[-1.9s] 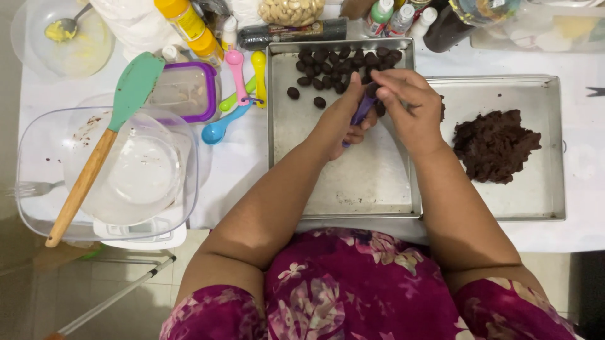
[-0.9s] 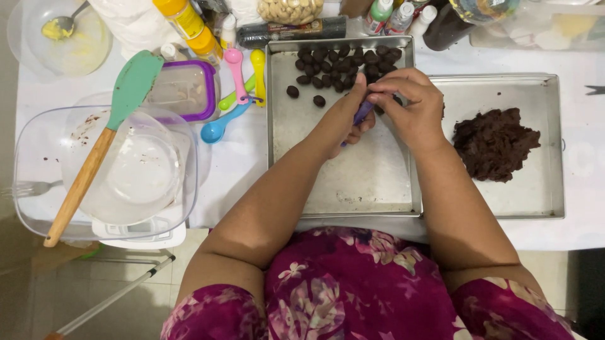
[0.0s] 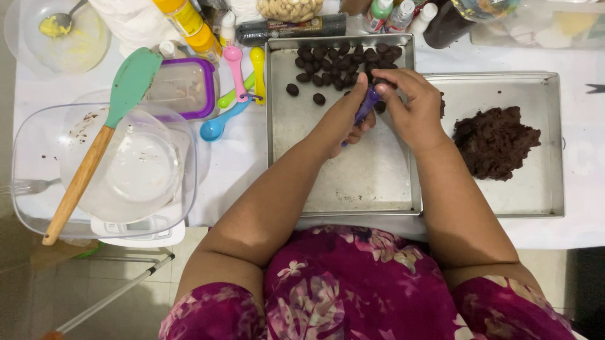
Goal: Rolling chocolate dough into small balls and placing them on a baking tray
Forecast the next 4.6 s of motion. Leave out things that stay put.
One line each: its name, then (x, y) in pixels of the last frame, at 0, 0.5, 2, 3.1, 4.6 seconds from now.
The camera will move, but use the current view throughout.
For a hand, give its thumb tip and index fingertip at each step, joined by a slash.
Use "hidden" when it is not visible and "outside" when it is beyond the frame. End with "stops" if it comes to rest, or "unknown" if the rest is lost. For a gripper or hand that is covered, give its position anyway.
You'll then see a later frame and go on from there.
purple measuring spoon: (365, 108) (392, 126) (361, 105) (361, 110) (365, 113)
small chocolate dough ball: hidden hidden (451, 85) (374, 92) (374, 94)
left hand: (363, 75)/(380, 107) (400, 128)/(398, 145) (366, 78)/(383, 93) (365, 80)/(374, 104) (371, 88)/(382, 97)
right hand: (377, 83)/(373, 72) (393, 74)/(392, 51) (454, 82)/(452, 75) (384, 86)/(379, 76) (375, 88)/(376, 85)

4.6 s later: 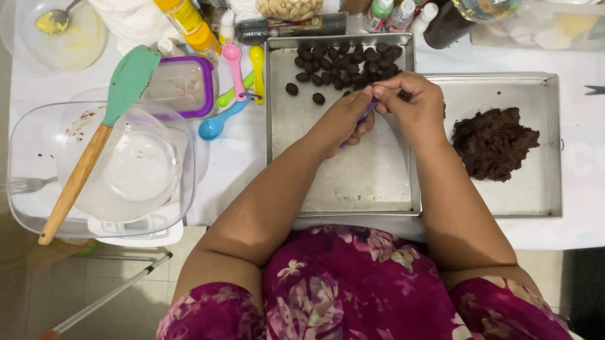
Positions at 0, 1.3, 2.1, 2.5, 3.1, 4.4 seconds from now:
purple measuring spoon: (365, 112) (364, 112) (368, 109) (363, 112) (364, 110) (357, 102)
left hand: (371, 87)/(383, 97) (361, 74)/(389, 99) (371, 84)/(382, 92) (360, 74)/(384, 103) (361, 73)/(378, 112) (355, 71)/(379, 93)
right hand: (375, 88)/(376, 85) (383, 81)/(379, 73) (381, 82)/(381, 84) (368, 95)/(375, 79) (379, 88)/(376, 81) (425, 125)/(450, 109)

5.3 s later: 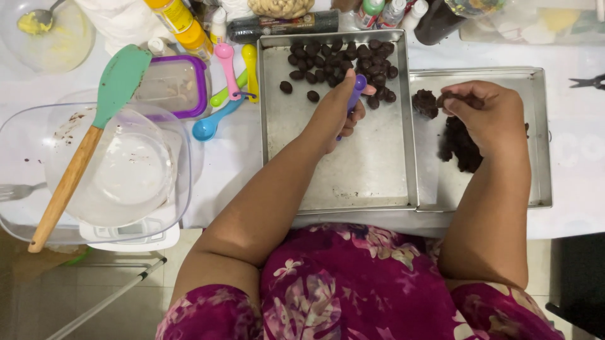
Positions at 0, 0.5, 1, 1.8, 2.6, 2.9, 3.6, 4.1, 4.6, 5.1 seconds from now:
small chocolate dough ball: (445, 100) (367, 87) (371, 85) hidden (369, 85) stops
left hand: (351, 69)/(374, 93) (362, 77)/(375, 97) stops
right hand: (447, 101)/(444, 92) (370, 92)/(366, 86) (374, 95)/(375, 71) (371, 87)/(366, 83) (372, 91)/(376, 72) (363, 89)/(362, 84) (379, 75)/(374, 78) (363, 88)/(365, 81) (366, 87)/(367, 85) (370, 83)/(374, 79)

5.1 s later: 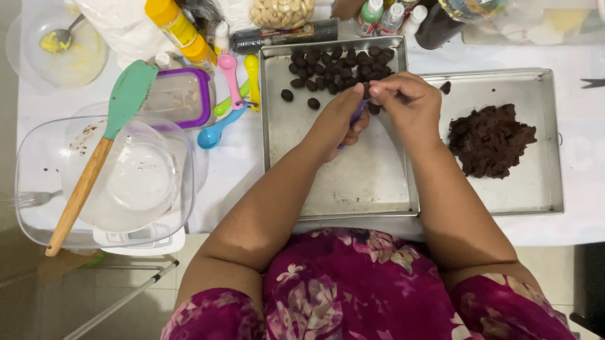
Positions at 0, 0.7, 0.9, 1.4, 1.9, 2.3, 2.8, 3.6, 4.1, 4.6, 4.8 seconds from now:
purple measuring spoon: (357, 113) (358, 118) (358, 117) (360, 117) (329, 94) (348, 104) stops
small chocolate dough ball: hidden hidden hidden hidden hidden hidden hidden hidden hidden (450, 87) (510, 82)
left hand: (360, 84)/(377, 92) (362, 84)/(380, 103) (359, 87)/(377, 98) (361, 83)/(383, 111) (318, 68)/(345, 76) (341, 73)/(372, 92) (343, 74)/(373, 93) stops
right hand: (369, 89)/(372, 85) (364, 102)/(364, 92) (365, 101)/(365, 85) (377, 92)/(369, 78) (394, 82)/(394, 63) (475, 74)/(460, 67) (431, 118)/(440, 105) (466, 96)/(469, 90) (456, 86)/(448, 86) (449, 85)/(444, 79) (512, 80)/(509, 77)

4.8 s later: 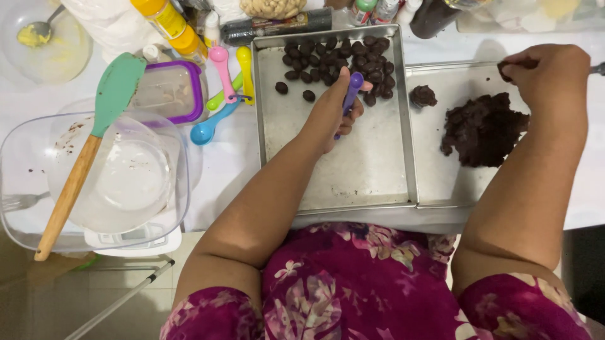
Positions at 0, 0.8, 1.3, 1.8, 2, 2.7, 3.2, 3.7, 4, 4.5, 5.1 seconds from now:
small chocolate dough ball: (506, 71) (430, 72) (394, 77) (361, 82) (363, 82) (363, 83) (361, 82) stops
chocolate dough scrap: hidden hidden hidden hidden (451, 71) (445, 79) (441, 86) stops
left hand: (345, 67)/(372, 89) (346, 68)/(374, 90) (355, 74)/(367, 87) (355, 74)/(373, 93) (351, 68)/(377, 93) (352, 71)/(376, 95) (351, 71)/(364, 89) (350, 69)/(365, 90) (350, 69)/(362, 95) (354, 73)/(366, 96) (347, 70)/(356, 102)
right hand: (507, 69)/(505, 66) (423, 96)/(426, 69) (361, 89)/(358, 82) (393, 73)/(385, 65) (430, 67)/(425, 66) (409, 69)/(406, 60) (358, 83)/(355, 80) (352, 84)/(360, 77) (376, 69)/(369, 63) (362, 81)/(366, 79) (360, 79)/(357, 76)

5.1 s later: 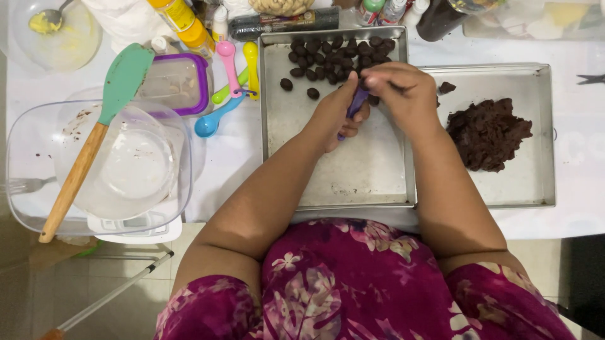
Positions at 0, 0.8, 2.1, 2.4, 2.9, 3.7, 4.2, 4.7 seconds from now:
purple measuring spoon: (356, 103) (358, 102) (357, 105) (357, 101) (361, 110) (362, 110) (364, 109) (340, 90)
small chocolate dough ball: (365, 81) (368, 83) hidden (367, 80) (374, 88) (375, 89) (378, 85) hidden
left hand: (355, 70)/(363, 102) (360, 72)/(378, 97) (362, 76)/(372, 93) (351, 67)/(384, 88) (360, 72)/(387, 100) (365, 73)/(381, 103) (365, 75)/(383, 108) (330, 63)/(355, 73)
right hand: (368, 79)/(365, 76) (378, 73)/(373, 68) (363, 85)/(366, 77) (430, 51)/(414, 65) (368, 100)/(372, 77) (373, 89)/(371, 84) (385, 82)/(373, 77) (419, 61)/(414, 53)

